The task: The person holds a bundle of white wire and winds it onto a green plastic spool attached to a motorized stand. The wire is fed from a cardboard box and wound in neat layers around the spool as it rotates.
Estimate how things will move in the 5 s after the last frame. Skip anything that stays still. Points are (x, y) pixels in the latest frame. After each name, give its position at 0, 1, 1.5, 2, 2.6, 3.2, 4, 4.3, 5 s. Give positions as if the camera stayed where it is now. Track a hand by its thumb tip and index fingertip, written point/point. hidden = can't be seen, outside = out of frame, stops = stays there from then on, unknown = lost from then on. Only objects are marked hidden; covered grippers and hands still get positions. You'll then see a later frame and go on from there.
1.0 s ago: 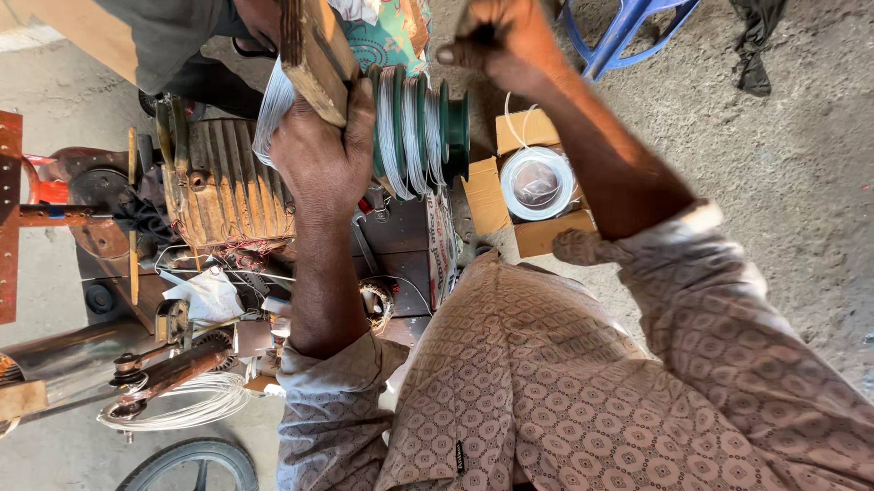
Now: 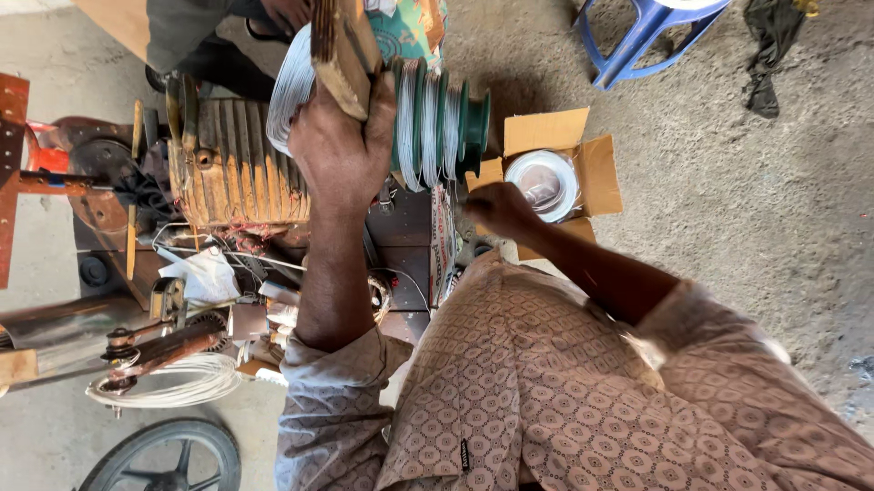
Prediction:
white wire strand: (462, 199) (461, 111) (456, 208) (507, 110) (583, 101) (533, 119) (573, 93) (456, 218) (456, 210)
left hand: (387, 80)/(361, 81) (390, 72)/(357, 64) (391, 71)/(362, 69) (394, 69)/(369, 62) (390, 70)/(366, 65) (392, 69)/(364, 66) (394, 72)/(369, 72) (393, 78)/(368, 74) (391, 77)/(361, 77)
right hand: (460, 205)/(468, 212) (479, 113)/(500, 93) (459, 234)/(471, 232) (473, 143)/(477, 154) (469, 81)/(489, 80) (483, 51)/(500, 46) (481, 88)/(488, 92) (460, 241)/(470, 238) (457, 234)/(469, 232)

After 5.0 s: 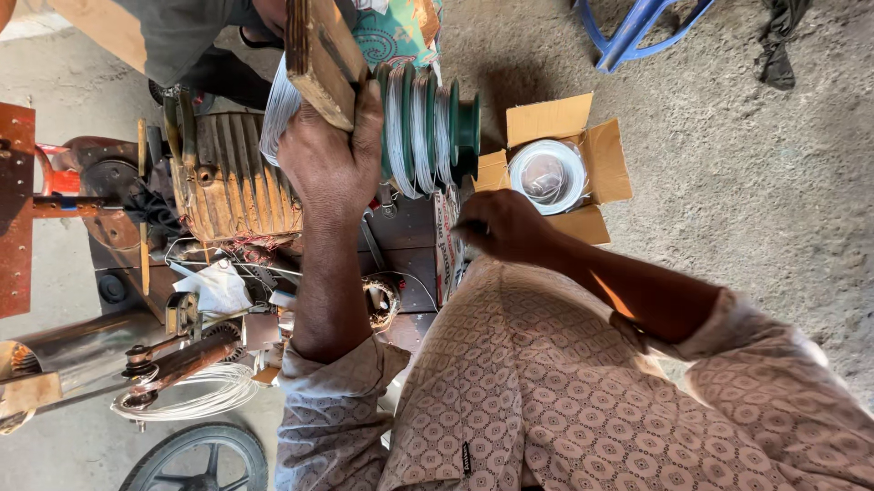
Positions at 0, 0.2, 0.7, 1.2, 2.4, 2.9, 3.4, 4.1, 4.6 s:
white wire strand: (453, 211) (450, 118) (453, 211) (494, 114) (517, 106) (450, 195) (464, 176) (488, 120) (549, 135)
right hand: (456, 234)/(468, 232) (468, 131)/(482, 121) (459, 231)/(466, 228) (470, 137)/(478, 140) (461, 67)/(477, 55) (460, 215)/(468, 210) (464, 169)/(464, 173) (466, 126)/(472, 130) (460, 74)/(482, 63)

